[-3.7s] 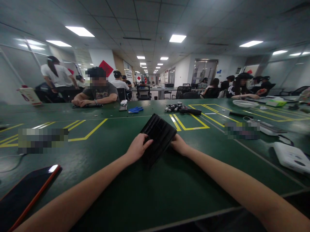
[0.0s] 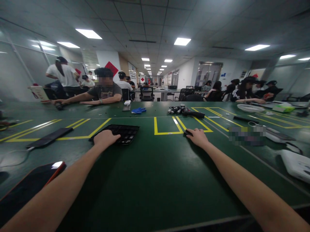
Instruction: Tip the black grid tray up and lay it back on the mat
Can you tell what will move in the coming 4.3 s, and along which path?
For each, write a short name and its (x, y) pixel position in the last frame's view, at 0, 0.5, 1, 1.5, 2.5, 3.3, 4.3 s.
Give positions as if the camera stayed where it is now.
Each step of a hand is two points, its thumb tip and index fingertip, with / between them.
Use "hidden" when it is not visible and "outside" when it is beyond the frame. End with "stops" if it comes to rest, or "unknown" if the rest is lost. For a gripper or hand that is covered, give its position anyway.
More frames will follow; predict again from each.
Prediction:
black grid tray: (118, 135) (117, 134) (117, 134) (117, 134) (121, 135) (147, 136) (160, 146)
small black plastic bracket: (189, 133) (194, 134) (194, 134) (190, 134) (189, 134) (165, 137) hidden
left hand: (120, 134)/(111, 138) (148, 145)/(154, 143) (156, 155)/(161, 150) (146, 147)/(149, 149) (107, 130)/(110, 129) (142, 138)/(138, 137) (147, 143)/(147, 143)
right hand: (188, 135)/(187, 130) (166, 148)/(165, 139) (173, 141)/(170, 135) (191, 132)/(193, 131) (188, 135)/(190, 131) (164, 142)/(163, 135) (160, 151)/(153, 142)

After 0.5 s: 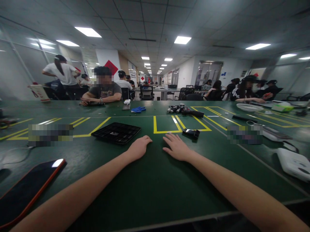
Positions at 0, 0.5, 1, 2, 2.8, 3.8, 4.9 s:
black grid tray: (116, 133) (116, 133) (116, 133) (121, 133) (146, 135) (158, 144) (158, 144)
small black plastic bracket: (191, 133) (191, 133) (188, 133) (187, 133) (163, 136) hidden hidden
left hand: (147, 144)/(153, 142) (155, 153)/(159, 148) (145, 145)/(148, 148) (107, 129)/(109, 127) (141, 137)/(137, 136) (146, 142)/(146, 141) (150, 141)/(146, 148)
right hand: (164, 147)/(164, 137) (172, 140)/(169, 134) (190, 131)/(191, 130) (187, 134)/(189, 130) (163, 140)/(162, 134) (158, 149)/(152, 140) (158, 150)/(152, 144)

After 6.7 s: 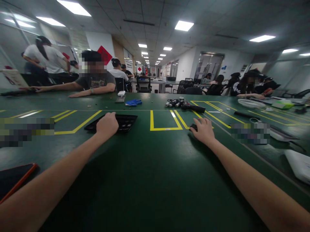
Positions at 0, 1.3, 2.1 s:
black grid tray: (114, 123) (108, 121) (114, 123)
left hand: (118, 120)/(117, 118) (141, 140)/(145, 135) (115, 125)/(106, 127)
right hand: (190, 128)/(192, 120) (162, 155)/(159, 142) (193, 130)/(196, 126)

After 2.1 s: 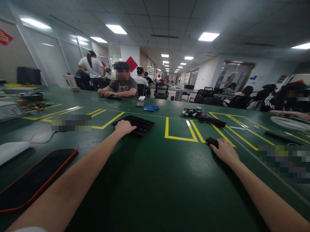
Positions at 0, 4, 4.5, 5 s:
black grid tray: (136, 125) (177, 143) (135, 125) (135, 125)
small black plastic bracket: (213, 142) hidden (205, 141) (207, 142)
left hand: (136, 127)/(129, 127) (164, 144)/(160, 141) (137, 123)/(130, 126) (163, 145)/(168, 142)

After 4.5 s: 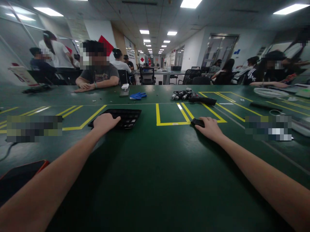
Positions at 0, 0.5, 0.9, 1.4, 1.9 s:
left hand: (120, 117)/(113, 121) (154, 135)/(159, 131) (177, 176)/(184, 165) (152, 134)/(149, 135) (115, 114)/(115, 117)
right hand: (196, 125)/(200, 118) (172, 148)/(168, 138) (198, 124)/(199, 118) stops

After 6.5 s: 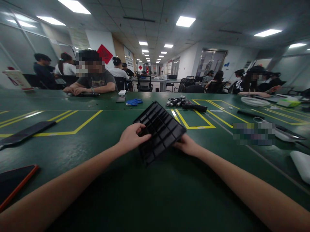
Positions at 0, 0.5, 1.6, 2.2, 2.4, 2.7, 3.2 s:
black grid tray: (159, 131) (118, 125) (116, 125) (116, 125) (116, 125) (119, 125) (140, 127)
small black plastic bracket: hidden (196, 128) (196, 128) (196, 128) (195, 128) (195, 128) (179, 133)
left hand: (149, 135)/(144, 129) (118, 123)/(111, 126) (173, 192)/(180, 177) (146, 142)/(145, 144) unknown
right hand: (174, 139)/(171, 126) (194, 129)/(199, 121) (195, 129)/(196, 124) unknown

